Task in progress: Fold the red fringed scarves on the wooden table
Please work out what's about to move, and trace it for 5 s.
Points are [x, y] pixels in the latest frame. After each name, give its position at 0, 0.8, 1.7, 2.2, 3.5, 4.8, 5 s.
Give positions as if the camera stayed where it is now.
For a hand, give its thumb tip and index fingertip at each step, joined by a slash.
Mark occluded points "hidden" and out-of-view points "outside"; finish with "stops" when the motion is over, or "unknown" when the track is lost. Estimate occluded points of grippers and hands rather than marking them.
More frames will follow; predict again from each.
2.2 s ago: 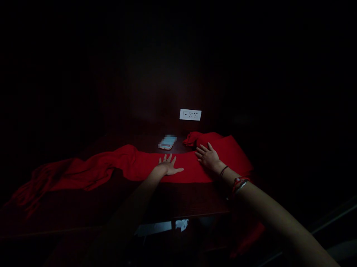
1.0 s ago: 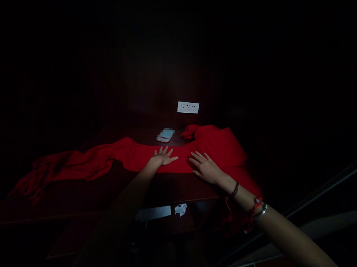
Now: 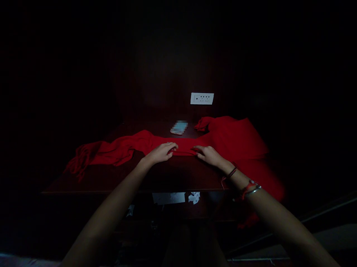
red fringed scarf: [177, 146] [174, 150] [170, 146] [162, 137] [171, 143] [178, 146] [179, 146]
left hand: [172, 153]/[178, 151] [174, 142]/[174, 145] [150, 154]/[156, 146] [106, 124]/[108, 118] [178, 150]/[184, 147] [182, 147]/[182, 147] [184, 151]/[181, 150]
right hand: [196, 156]/[192, 149] [186, 155]/[185, 155] [198, 150]/[196, 149] [205, 147]/[202, 146] [196, 148]/[197, 150] stops

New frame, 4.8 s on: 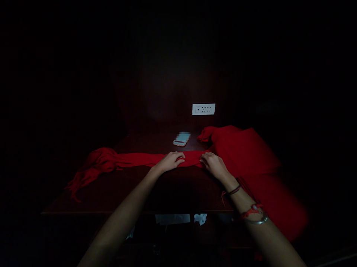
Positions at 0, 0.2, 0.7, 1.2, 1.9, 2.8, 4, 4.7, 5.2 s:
left hand: [184, 160]/[185, 160] [187, 165]/[184, 164] [187, 162]/[184, 164] [183, 161]/[183, 161] [182, 161]/[184, 162] [174, 158]/[178, 156] [177, 158]/[180, 157] [181, 160]/[181, 154] [152, 154]/[157, 151]
right hand: [201, 159]/[202, 162] [201, 160]/[202, 162] [201, 159]/[201, 161] [203, 158]/[203, 160] [195, 164]/[195, 159] [199, 160]/[200, 162] [197, 160]/[197, 160] [197, 159]/[197, 160] [200, 157]/[199, 156]

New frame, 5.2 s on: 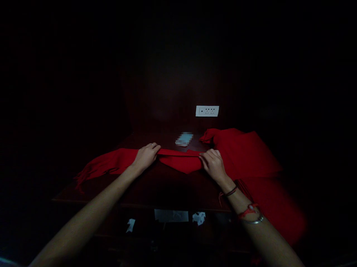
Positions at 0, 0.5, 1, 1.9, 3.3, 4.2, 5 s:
red fringed scarf: [180, 160] [169, 155] [166, 162] [177, 164] [173, 170] [205, 150] [206, 165]
left hand: [155, 152]/[159, 150] [105, 121]/[106, 117] [113, 165]/[119, 159] [174, 173]/[179, 177] [185, 146]/[185, 146] [231, 119]/[236, 115] [201, 170]/[202, 154]
right hand: [201, 157]/[200, 157] [202, 156]/[201, 156] [196, 162]/[196, 163] [194, 169]/[195, 169] [193, 173]/[183, 165] [270, 154]/[256, 146] [239, 156]/[238, 146]

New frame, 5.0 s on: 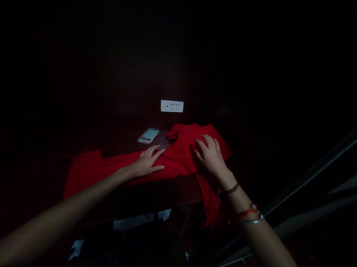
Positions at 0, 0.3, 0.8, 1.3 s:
red fringed scarf: [167, 161] [157, 165] [147, 155] [138, 170]
left hand: [163, 167]/[165, 150] [125, 179]/[142, 171] [42, 145]/[50, 136] [57, 188]/[58, 178]
right hand: [196, 150]/[196, 140] [197, 149]/[198, 139] [205, 145]/[206, 137] [181, 145]/[178, 137]

